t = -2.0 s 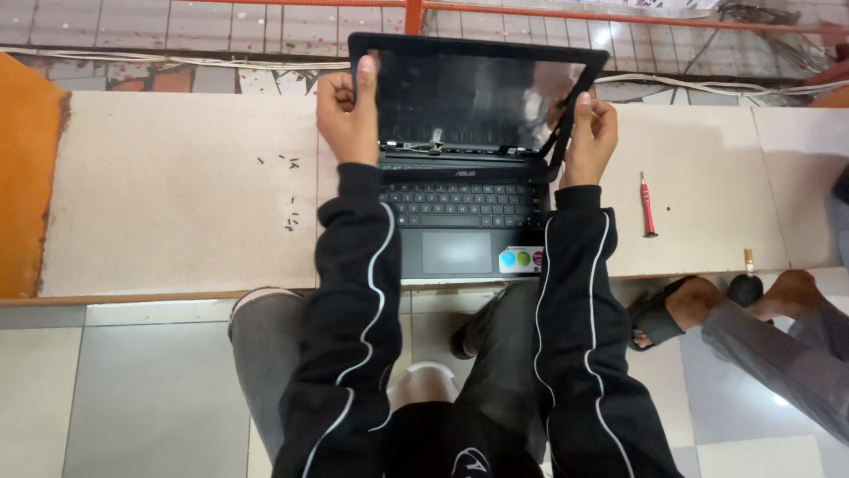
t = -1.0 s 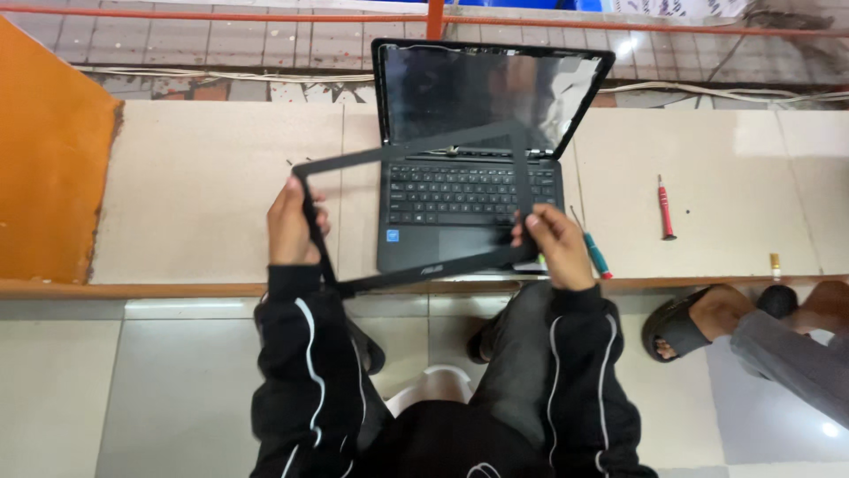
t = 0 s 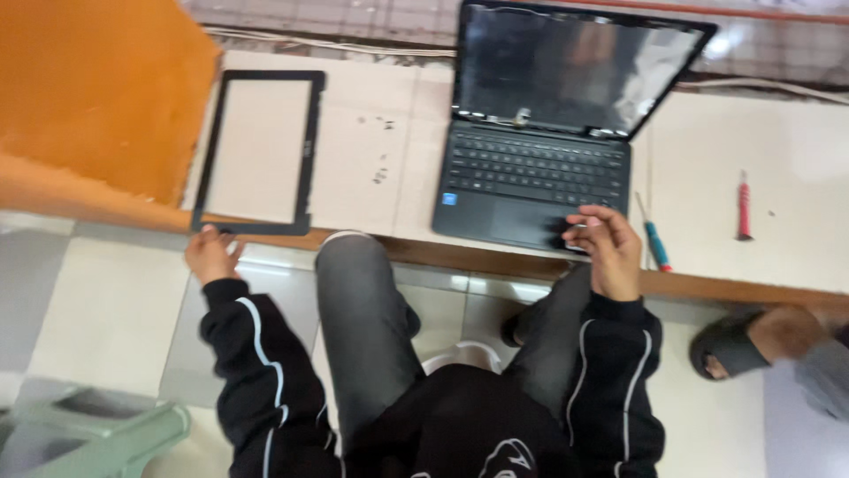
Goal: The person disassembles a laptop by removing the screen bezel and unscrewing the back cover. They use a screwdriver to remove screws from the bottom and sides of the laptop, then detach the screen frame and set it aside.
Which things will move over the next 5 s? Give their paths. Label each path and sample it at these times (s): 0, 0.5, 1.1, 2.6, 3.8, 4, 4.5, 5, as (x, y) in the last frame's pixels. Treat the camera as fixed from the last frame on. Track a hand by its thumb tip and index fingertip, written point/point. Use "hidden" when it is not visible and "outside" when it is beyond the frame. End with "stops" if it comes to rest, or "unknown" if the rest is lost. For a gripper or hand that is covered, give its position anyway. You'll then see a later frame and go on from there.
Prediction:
black laptop: (544, 137) (544, 137) (535, 131) (537, 129) (535, 128) (547, 119) (567, 141) (545, 148)
left hand: (209, 226)/(212, 229) (377, 179)/(372, 156) (455, 109)/(447, 100) (456, 123)/(451, 100) (451, 103)/(448, 88) (459, 60)/(448, 19) (490, 57)/(492, 54) (478, 71)/(484, 70)
right hand: (592, 220)/(584, 210) (611, 200)/(610, 190) (617, 144)/(641, 128) (491, 125)/(495, 123) (647, 238)/(662, 224) (647, 234)/(662, 224) (644, 235)/(660, 224) (600, 169)/(621, 151)

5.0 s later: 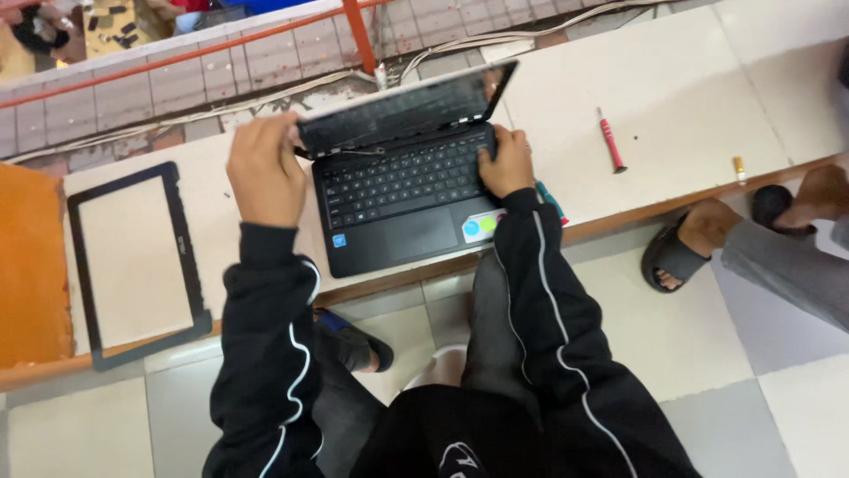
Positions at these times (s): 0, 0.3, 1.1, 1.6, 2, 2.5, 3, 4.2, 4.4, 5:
black laptop: (406, 162) (413, 192) (389, 169) (377, 200) (378, 214) (389, 185) (399, 197) (395, 205) (398, 204) (419, 223)
teal screwdriver with red cap: (548, 199) (548, 199) hidden hidden hidden hidden hidden (489, 196) (521, 181) (570, 176)
left hand: (289, 126)/(297, 121) (306, 196)/(324, 186) (228, 125)/(249, 116) (250, 171)/(265, 161) (230, 202)/(266, 203) (297, 142)/(286, 143) (316, 166)/(303, 172) (426, 231)/(420, 214) (351, 245)/(331, 233) (323, 299)/(329, 278)
right hand: (482, 152)/(495, 128) (484, 149)/(490, 136) (499, 192)/(503, 139) (475, 135)/(478, 147) (474, 156)/(472, 135) (482, 169)/(485, 166) (507, 173)/(505, 164) (460, 207)/(480, 207) (489, 198)/(518, 184) (532, 186)/(552, 197)

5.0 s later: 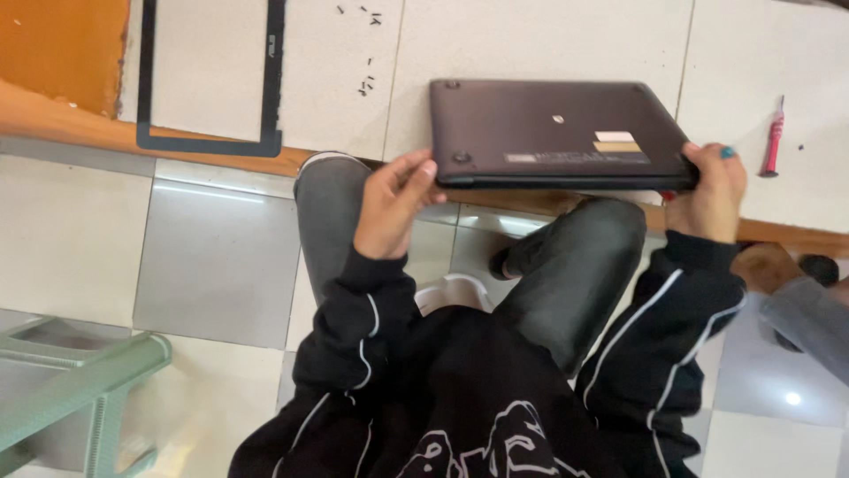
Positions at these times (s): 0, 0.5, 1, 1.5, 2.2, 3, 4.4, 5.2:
black laptop: (557, 133) (565, 147) (553, 157) (469, 192) (464, 186) (460, 189) (468, 199) (454, 197)
teal screwdriver with red cap: (726, 154) (762, 153) (748, 176) (517, 216) (478, 222) (485, 223) hidden hidden
left hand: (432, 168)/(434, 150) (440, 181)/(447, 167) (441, 190)/(450, 133) (384, 223)/(419, 175) (392, 226)/(423, 180) (396, 227)/(424, 182) (387, 223)/(432, 201) (387, 223)/(427, 205)
right hand: (688, 147)/(707, 167) (721, 156)/(737, 163) (707, 183)/(713, 177) (519, 220)/(511, 215) (474, 230)/(477, 222) (500, 237)/(487, 225) (524, 253)/(489, 234) (530, 248)/(499, 235)

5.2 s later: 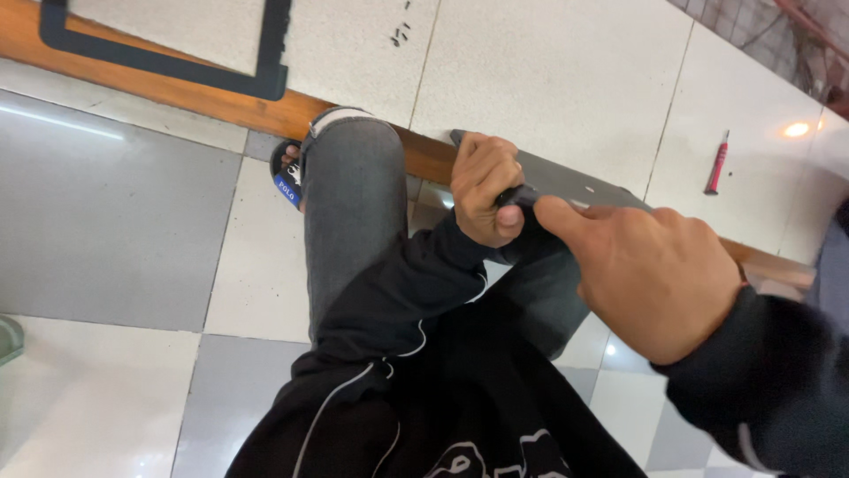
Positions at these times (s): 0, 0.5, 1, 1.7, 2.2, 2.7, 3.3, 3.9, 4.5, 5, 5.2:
black laptop: (577, 197) (597, 207) (579, 201) (582, 195) (596, 193) (612, 200) (612, 207) (622, 205) (615, 210) (604, 202) (602, 199)
teal screwdriver with red cap: hidden (582, 228) (587, 223) (581, 226) (562, 234) (562, 222) (556, 233) (562, 232) (593, 279) (554, 245) (573, 245)
left hand: (510, 218)/(510, 195) (516, 214)/(512, 193) (515, 216)/(508, 196) (513, 218)/(512, 196) (512, 225)/(513, 202) (520, 216)/(515, 191) (515, 226)/(521, 192) (549, 221)/(533, 190) (515, 229)/(518, 197) (502, 229)/(515, 203) (502, 229)/(514, 206)
right hand: (613, 252)/(578, 236) (596, 237)/(587, 239) (601, 225)/(603, 230) (595, 222)/(598, 243) (623, 251)/(583, 240) (579, 235)/(575, 234) (544, 237)/(561, 248) (565, 232)/(573, 246) (596, 287)/(620, 301) (555, 252)/(575, 255) (558, 246)/(565, 248)

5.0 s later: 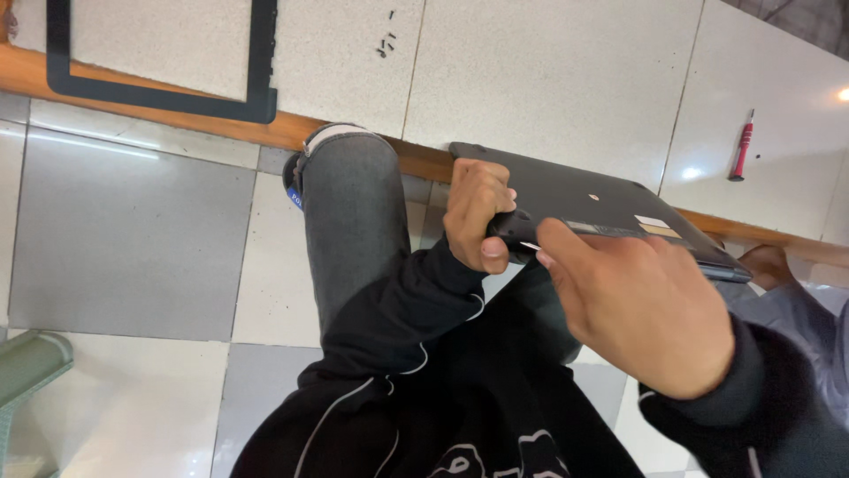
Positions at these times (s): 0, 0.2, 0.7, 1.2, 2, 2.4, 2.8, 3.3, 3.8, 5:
black laptop: (597, 210) (595, 206) (606, 215) (608, 211) (611, 214) (640, 198) (663, 175) (633, 144) (623, 170) (645, 101)
teal screwdriver with red cap: (550, 254) (570, 253) (545, 236) (553, 244) (543, 231) (725, 217) (735, 205) (645, 192) hidden (794, 226)
left hand: (489, 244)/(508, 213) (489, 244)/(508, 216) (498, 230)/(512, 207) (502, 239)/(514, 217) (499, 219)/(512, 205) (524, 169)/(517, 174) (527, 226)/(546, 174) (589, 265)/(564, 232) (644, 312)/(611, 273) (679, 164)/(675, 121)
right hand: (552, 261)/(573, 263) (554, 255)/(563, 256) (549, 245)/(563, 261) (553, 251)/(568, 257) (545, 233)/(565, 257) (660, 213)/(703, 183) (683, 186)/(711, 153) (631, 182)/(652, 166) (640, 196)/(609, 165) (785, 232)/(801, 190)

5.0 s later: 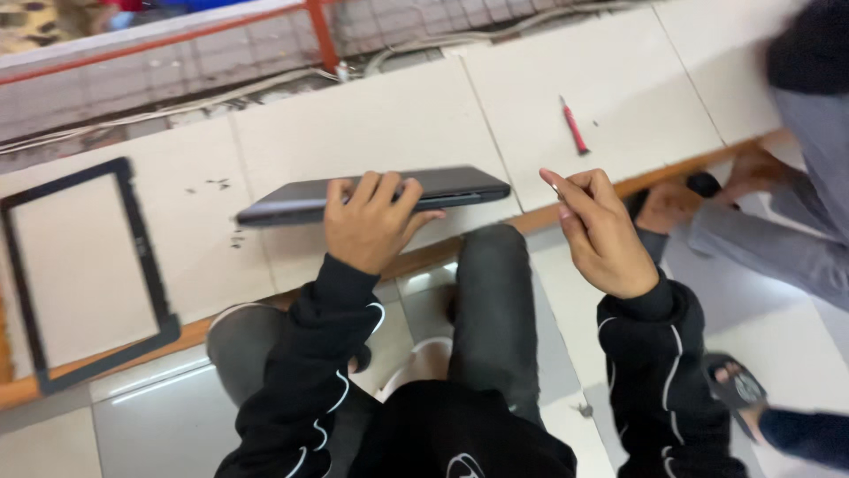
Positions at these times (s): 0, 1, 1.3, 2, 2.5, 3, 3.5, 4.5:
black laptop: (375, 195) (399, 239) (383, 234) (379, 226) (379, 228) (373, 226) (374, 223) (377, 214)
teal screwdriver with red cap: (565, 202) (583, 206) (602, 204) (593, 196) (603, 203) (598, 195) (608, 179) (594, 174)
left hand: (439, 214)/(409, 193) (465, 237)/(441, 216) (462, 247)/(438, 213) (460, 236)/(432, 209) (462, 234)/(432, 215) (458, 235)/(428, 216) (459, 233)/(427, 211) (455, 223)/(442, 206)
right hand: (564, 208)/(545, 175) (565, 197)/(565, 162) (572, 195)/(550, 196) (563, 186)/(543, 193) (564, 193)/(549, 193) (575, 184)/(541, 194) (561, 182)/(547, 201) (549, 195)/(546, 201)

